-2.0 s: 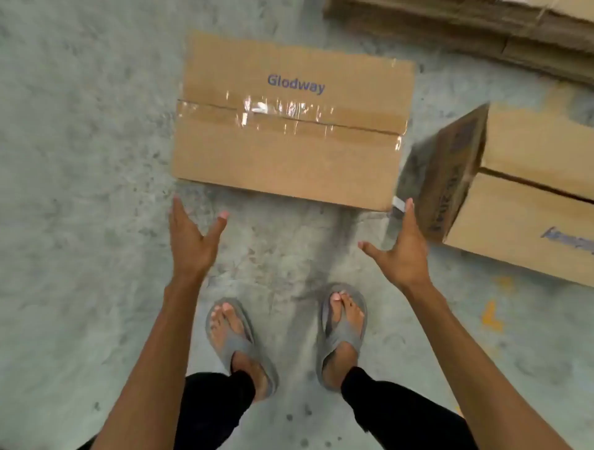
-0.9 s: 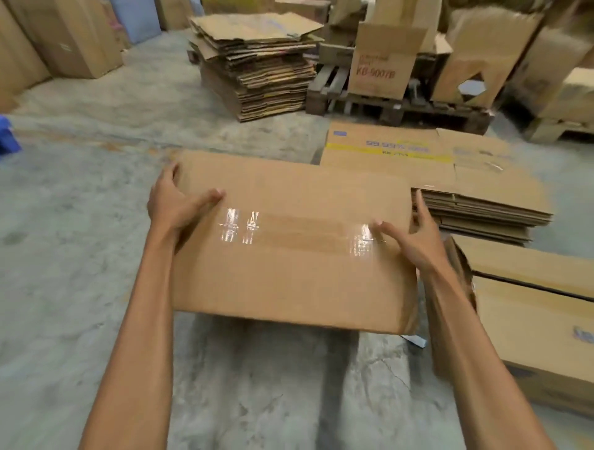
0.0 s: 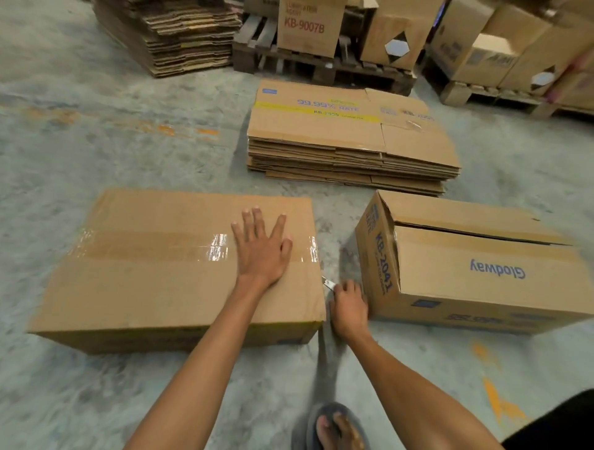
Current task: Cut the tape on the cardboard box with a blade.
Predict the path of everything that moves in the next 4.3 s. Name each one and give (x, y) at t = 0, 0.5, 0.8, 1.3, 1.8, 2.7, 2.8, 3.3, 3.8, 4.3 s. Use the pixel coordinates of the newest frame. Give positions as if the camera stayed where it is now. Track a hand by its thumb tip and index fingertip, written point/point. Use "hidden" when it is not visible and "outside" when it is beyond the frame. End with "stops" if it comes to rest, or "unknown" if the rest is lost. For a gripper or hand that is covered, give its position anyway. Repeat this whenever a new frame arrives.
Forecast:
cardboard box with yellow stripe (KB-2055): (190, 267) (203, 267) (212, 270) (231, 274) (275, 278) (239, 279) (239, 278) (257, 270) (269, 273) (252, 284)
blade with white handle: (331, 286) (349, 202) (282, 160) (249, 164) (132, 185) (133, 252) (133, 251) (155, 201) (146, 231) (156, 238)
left hand: (288, 236)/(281, 212) (213, 233)/(201, 211) (101, 269)/(42, 290) (108, 260)/(79, 275) (126, 273)/(121, 289) (116, 285)/(131, 289) (114, 286)/(130, 290) (118, 284)/(130, 290) (140, 263)/(146, 271) (133, 262)/(139, 276)
right hand: (337, 299)/(338, 287) (350, 214)/(351, 204) (288, 159)/(276, 154) (245, 155)/(249, 171) (122, 180)/(122, 181) (110, 246)/(115, 254) (109, 245)/(114, 254) (136, 198)/(135, 202) (131, 226)/(129, 223) (154, 231)/(134, 231)

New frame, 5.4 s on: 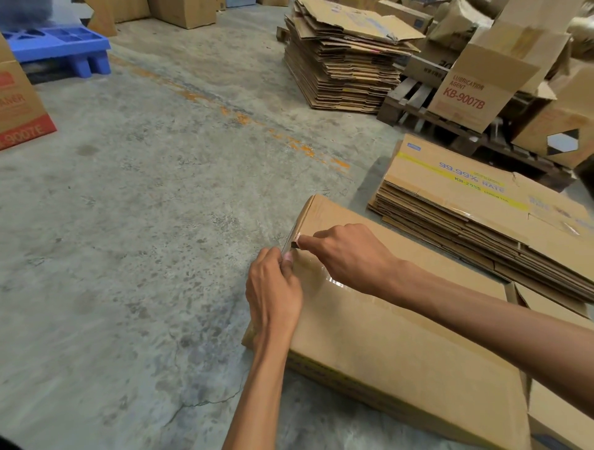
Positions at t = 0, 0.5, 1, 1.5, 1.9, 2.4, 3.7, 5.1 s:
cardboard box with yellow stripe (KB-2055): (394, 325) (354, 316) (356, 318) (360, 310) (354, 307) (352, 307) (345, 315) (325, 295)
blade with white handle: (298, 244) (341, 265) (335, 234) (285, 234) (257, 234) (257, 239) (301, 262) (300, 245)
left hand: (282, 253)/(284, 268) (246, 241)/(238, 261) (266, 256)/(246, 255) (247, 241)/(242, 247) (241, 244)/(244, 248) (238, 247)/(243, 249) (239, 245)/(241, 249) (242, 213)/(224, 234)
right hand: (317, 243)/(298, 239) (343, 266)/(336, 257) (337, 233)/(330, 223) (293, 233)/(284, 225) (263, 233)/(257, 223) (273, 238)/(256, 231) (310, 254)/(292, 252) (306, 249)/(297, 238)

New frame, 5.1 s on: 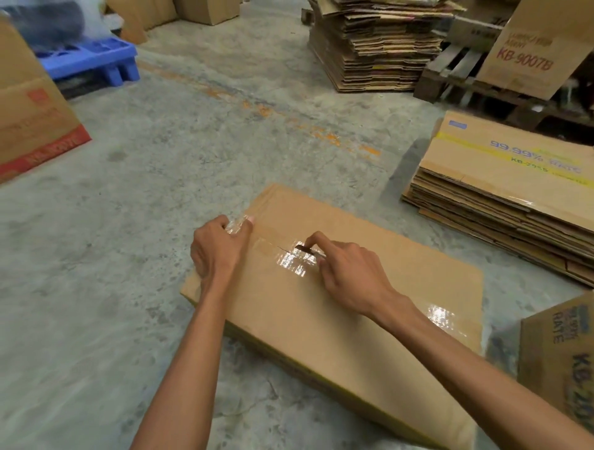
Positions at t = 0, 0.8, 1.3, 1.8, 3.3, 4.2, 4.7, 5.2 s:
cardboard box with yellow stripe (KB-2055): (343, 306) (335, 306) (336, 307) (314, 301) (317, 310) (319, 312) (324, 312) (317, 311)
blade with white handle: (311, 251) (266, 242) (282, 256) (382, 295) (303, 271) (323, 275) (274, 255) (293, 271)
left hand: (249, 215)/(230, 240) (242, 214)/(216, 237) (239, 218)/(214, 240) (233, 211)/(214, 237) (227, 216)/(207, 236) (235, 216)/(210, 236) (226, 214)/(204, 236) (222, 213)/(205, 238)
right hand: (317, 256)/(307, 243) (270, 231)/(264, 231) (292, 248)/(286, 250) (387, 297)/(382, 291) (310, 262)/(300, 262) (329, 280)/(325, 274) (280, 255)/(275, 248) (299, 260)/(289, 259)

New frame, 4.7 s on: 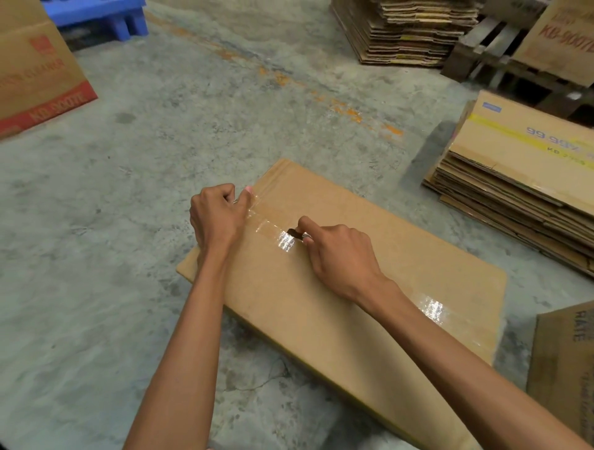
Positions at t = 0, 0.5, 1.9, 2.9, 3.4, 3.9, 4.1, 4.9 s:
cardboard box with yellow stripe (KB-2055): (348, 297) (341, 296) (338, 297) (339, 264) (340, 258) (334, 257) (334, 256) (363, 270)
blade with white handle: (301, 236) (321, 253) (368, 281) (399, 269) (433, 288) (462, 311) (475, 323) (536, 358)
left hand: (249, 188)/(227, 210) (245, 187)/(227, 213) (261, 199)/(229, 195) (336, 208)/(318, 186) (369, 225)/(352, 196) (370, 225)/(353, 197) (370, 226)/(352, 198) (480, 369)/(447, 331)
right hand: (308, 236)/(302, 228) (328, 243)/(316, 241) (390, 282)/(365, 267) (419, 270)/(402, 259) (454, 284)/(432, 276) (499, 316)/(462, 294) (516, 331)/(478, 304) (543, 366)/(534, 351)

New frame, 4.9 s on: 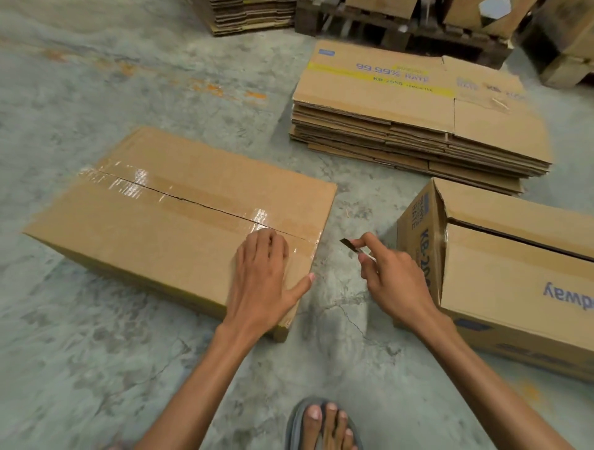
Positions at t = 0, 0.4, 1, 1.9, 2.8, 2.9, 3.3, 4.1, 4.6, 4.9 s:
cardboard box with yellow stripe (KB-2055): (190, 227) (194, 225) (191, 225) (188, 221) (182, 218) (181, 220) (181, 220) (199, 200) (216, 193) (205, 197)
blade with white handle: (355, 249) (355, 259) (318, 284) (328, 257) (324, 239) (326, 233) (334, 219) (341, 263) (344, 277) (344, 277)
left hand: (313, 273)/(287, 254) (291, 281)/(278, 276) (277, 294)/(291, 288) (288, 291)/(298, 287) (282, 288)/(297, 280) (283, 283)/(298, 275) (292, 282)/(301, 272) (321, 250)/(316, 219) (133, 211)/(78, 203) (23, 191)/(74, 198)
right hand: (361, 252)/(353, 244) (355, 263)/(347, 253) (324, 291)/(315, 281) (326, 263)/(326, 252) (330, 241)/(329, 242) (329, 235)/(327, 234) (337, 219)/(340, 210) (348, 263)/(350, 249) (310, 189)/(326, 201) (351, 151)/(324, 170)

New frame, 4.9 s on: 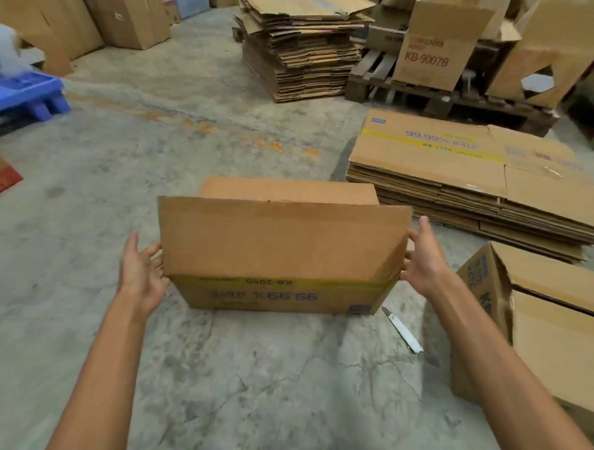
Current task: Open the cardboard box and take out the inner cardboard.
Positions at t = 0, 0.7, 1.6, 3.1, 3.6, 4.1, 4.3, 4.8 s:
cardboard box with yellow stripe (KB-2055): (283, 246) (281, 253) (279, 181) (322, 201) (319, 180) (240, 101) (260, 199) (270, 285)
left hand: (148, 232)/(179, 239) (268, 240)/(208, 233) (115, 154)/(130, 144) unknown
right hand: (415, 215)/(387, 228) (305, 245)/(357, 258) (424, 176)/(390, 158) (331, 233)/(355, 231) (305, 231)/(300, 245) (257, 134)/(259, 166) (250, 188)/(254, 196) (265, 386)/(275, 396)

